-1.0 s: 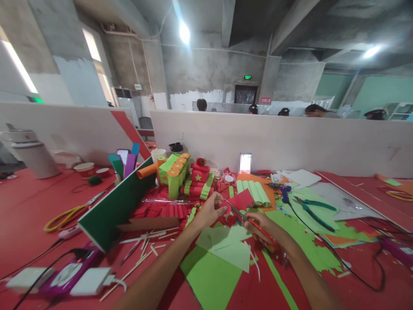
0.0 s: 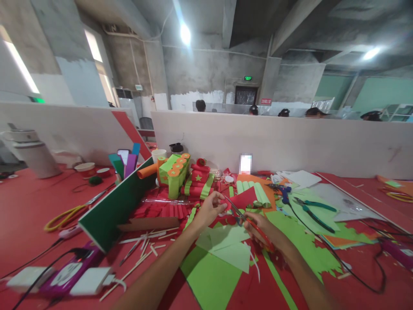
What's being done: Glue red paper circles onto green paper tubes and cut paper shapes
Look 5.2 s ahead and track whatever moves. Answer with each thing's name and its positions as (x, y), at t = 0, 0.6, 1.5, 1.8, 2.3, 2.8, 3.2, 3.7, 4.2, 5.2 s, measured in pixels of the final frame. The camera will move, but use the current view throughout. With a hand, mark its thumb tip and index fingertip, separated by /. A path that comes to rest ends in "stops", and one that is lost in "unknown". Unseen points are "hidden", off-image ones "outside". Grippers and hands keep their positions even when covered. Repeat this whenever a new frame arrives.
red paper sheet: (243, 199) (245, 201) (246, 199) (245, 201) (245, 206) (243, 206) (235, 210) (237, 209) (236, 209) (233, 211)
left hand: (230, 204)/(224, 201) (228, 202)/(221, 199) (227, 197)/(227, 201) (227, 196)/(226, 200) (228, 198)/(227, 204) (228, 198)/(227, 203) (229, 202)/(229, 207) stops

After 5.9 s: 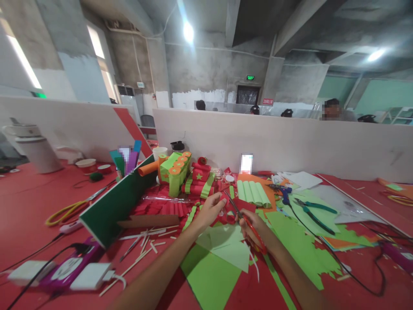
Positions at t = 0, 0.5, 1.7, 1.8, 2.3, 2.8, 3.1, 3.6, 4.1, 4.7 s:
red paper sheet: (241, 207) (241, 208) (240, 211) (241, 210) (241, 212) (240, 211) (235, 212) (246, 215) (231, 202) (257, 239)
scissors with red and yellow handles: (246, 223) (245, 223) (250, 226) (250, 226) (252, 227) (253, 226) (256, 224) (275, 216) (280, 227) (297, 231)
left hand: (228, 200)/(224, 206) (229, 200)/(227, 206) (229, 203)/(226, 210) (229, 204)/(226, 211) (231, 209)/(226, 215) (230, 209)/(225, 216) (226, 205)/(222, 210) (235, 217)/(229, 222) (221, 192)/(219, 195) (237, 217)/(234, 220)
right hand: (237, 220)/(238, 224) (235, 221)/(237, 223) (237, 223)/(240, 225) (237, 224)/(240, 226) (239, 222)/(240, 226) (239, 222)/(241, 226) (243, 217)/(243, 221) (266, 221)/(264, 207) (285, 234)/(274, 222) (243, 217)/(239, 206)

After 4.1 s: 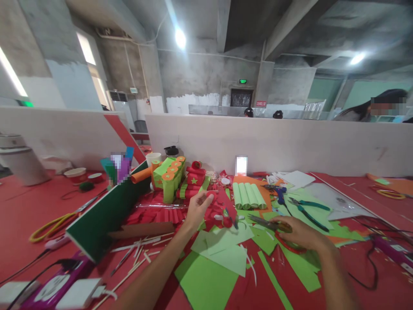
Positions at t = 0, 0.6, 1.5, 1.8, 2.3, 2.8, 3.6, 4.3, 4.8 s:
red paper sheet: (225, 205) (253, 242) (315, 198) stops
scissors with red and yellow handles: (274, 228) (284, 233) stops
row of light green paper tubes: (248, 195) (248, 195) (248, 195) (248, 195) (245, 193) (245, 195) (247, 196) (244, 195) (235, 195)
left hand: (215, 196)/(214, 199) (232, 220)/(229, 224) (221, 217)/(220, 222) (219, 218)/(220, 219) (215, 213)/(218, 211) (215, 214)/(216, 214) (226, 222)/(222, 221) (223, 219)/(224, 220) (223, 211)/(220, 189)
right hand: (281, 234)/(270, 223) (238, 220)/(234, 209) (264, 196)/(263, 189) (256, 207)/(252, 197) (259, 201)/(257, 196) (257, 204)/(254, 201) (241, 225)/(234, 221) (253, 203)/(248, 196) (248, 201)/(247, 194)

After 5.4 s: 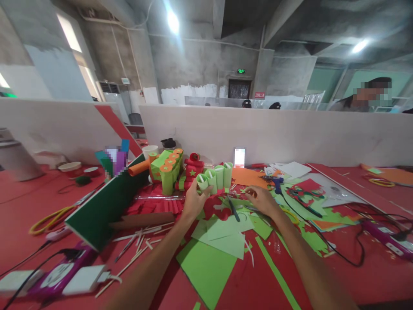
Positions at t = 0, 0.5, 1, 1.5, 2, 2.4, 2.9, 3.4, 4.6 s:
row of light green paper tubes: (215, 178) (211, 175) (212, 177) (219, 180) (223, 184) (224, 185) (215, 178) (221, 181) (229, 186)
blue hot glue gun: (276, 181) (276, 181) (276, 181) (276, 181) (275, 177) (282, 173) (286, 166) (275, 165) (273, 174)
left hand: (212, 187)/(207, 180) (208, 183)/(202, 176) (209, 184)/(204, 178) (215, 188)/(210, 180) (217, 192)/(214, 184) (219, 192)/(216, 183) (212, 187)/(207, 179) (215, 192)/(212, 184) (218, 197)/(218, 186)
right hand: (246, 195)/(246, 195) (256, 208)/(258, 209) (230, 215)/(230, 212) (274, 189)/(273, 185) (277, 184)/(275, 183) (282, 181)/(281, 178) (278, 181)/(283, 176) (271, 181)/(273, 182) (271, 177)/(265, 184)

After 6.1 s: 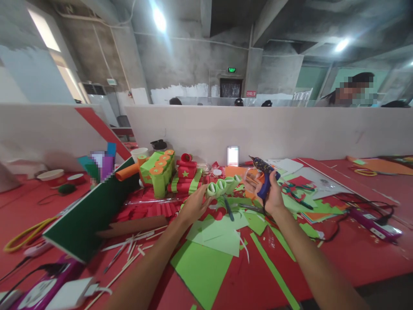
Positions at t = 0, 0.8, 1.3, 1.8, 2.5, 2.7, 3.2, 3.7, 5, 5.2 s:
blue hot glue gun: (265, 171) (265, 169) (263, 159) (275, 131) (267, 142) (275, 140) (268, 169) (266, 179) (274, 182) (285, 148)
right hand: (273, 170)/(260, 179) (275, 171)/(262, 178) (273, 163)/(258, 165) (275, 137)/(271, 137) (266, 141)/(264, 146) (280, 137)/(272, 147) (267, 171)/(270, 179) (266, 181)/(272, 189) (285, 167)/(279, 179) (291, 153)/(277, 158)

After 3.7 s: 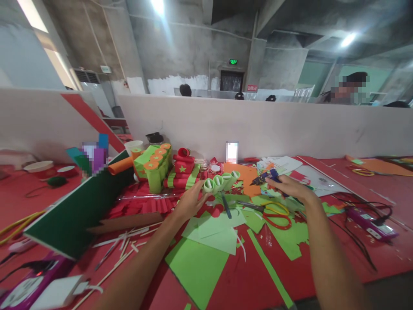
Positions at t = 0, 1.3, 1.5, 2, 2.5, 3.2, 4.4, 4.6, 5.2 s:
row of light green paper tubes: (221, 182) (221, 183) (221, 182) (218, 185) (213, 187) stops
blue hot glue gun: (267, 177) (275, 181) (288, 145) (237, 175) (234, 181) (231, 183) (233, 186) stops
right hand: (266, 179)/(272, 187) (288, 166)/(280, 177) (295, 151)/(280, 156) (235, 182)/(241, 191) (231, 185)/(237, 194) (230, 187)/(237, 196) stops

